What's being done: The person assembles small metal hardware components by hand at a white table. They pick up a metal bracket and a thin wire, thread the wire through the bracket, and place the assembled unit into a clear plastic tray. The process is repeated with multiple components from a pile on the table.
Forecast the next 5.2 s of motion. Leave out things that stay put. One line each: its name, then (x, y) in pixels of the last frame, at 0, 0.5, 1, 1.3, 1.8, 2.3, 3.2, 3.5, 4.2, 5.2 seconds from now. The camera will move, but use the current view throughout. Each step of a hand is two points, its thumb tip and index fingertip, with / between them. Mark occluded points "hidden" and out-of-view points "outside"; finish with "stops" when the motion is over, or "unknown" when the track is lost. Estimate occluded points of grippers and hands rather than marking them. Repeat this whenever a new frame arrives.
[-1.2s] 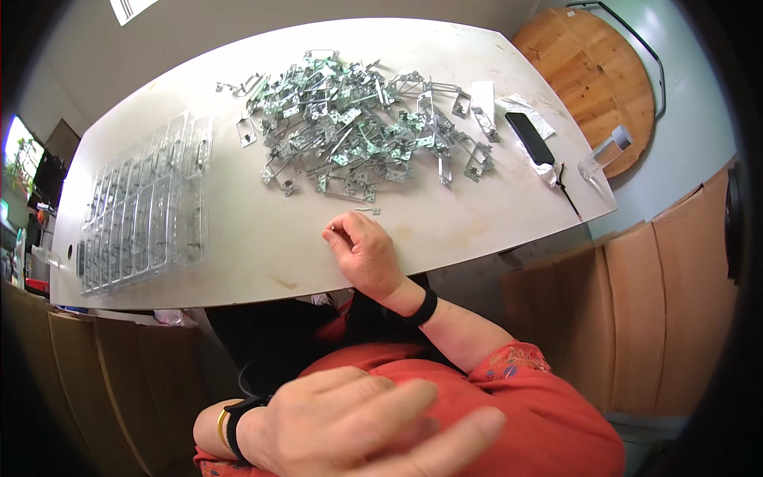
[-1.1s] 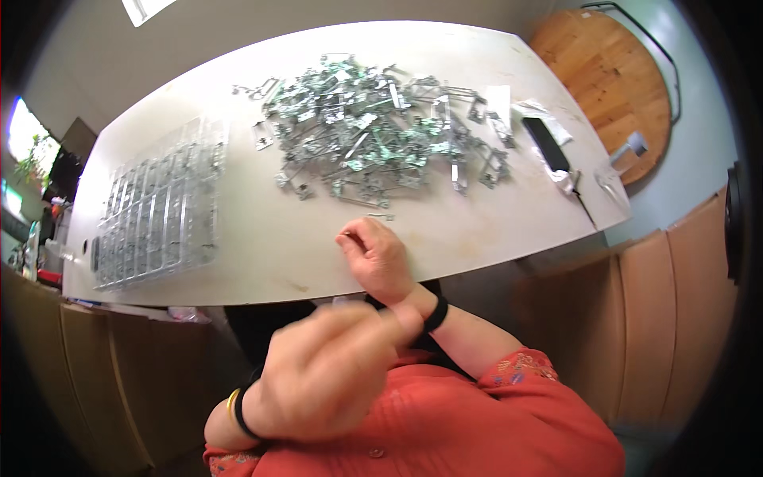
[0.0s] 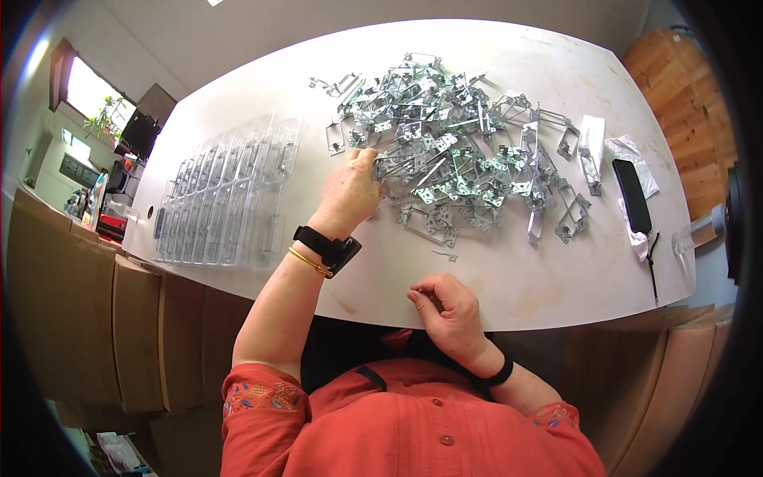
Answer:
metal wire bracket with end plates: hidden hidden hidden hidden (372, 261) (374, 272) (377, 281) stops
thin metal pin: hidden hidden hidden hidden (421, 288) (427, 267) (422, 263) stops
left hand: (373, 184)/(373, 155) (374, 182)/(379, 161) (381, 183)/(380, 165) (382, 183)/(383, 164) (344, 273)/(347, 253) (353, 293)/(353, 268) (355, 301)/(355, 273) stops
right hand: (413, 294)/(418, 290) (412, 294)/(419, 291) (414, 293)/(420, 289) (415, 293)/(421, 288) (424, 288)/(429, 282) (425, 269)/(430, 260) (418, 266)/(425, 259) stops

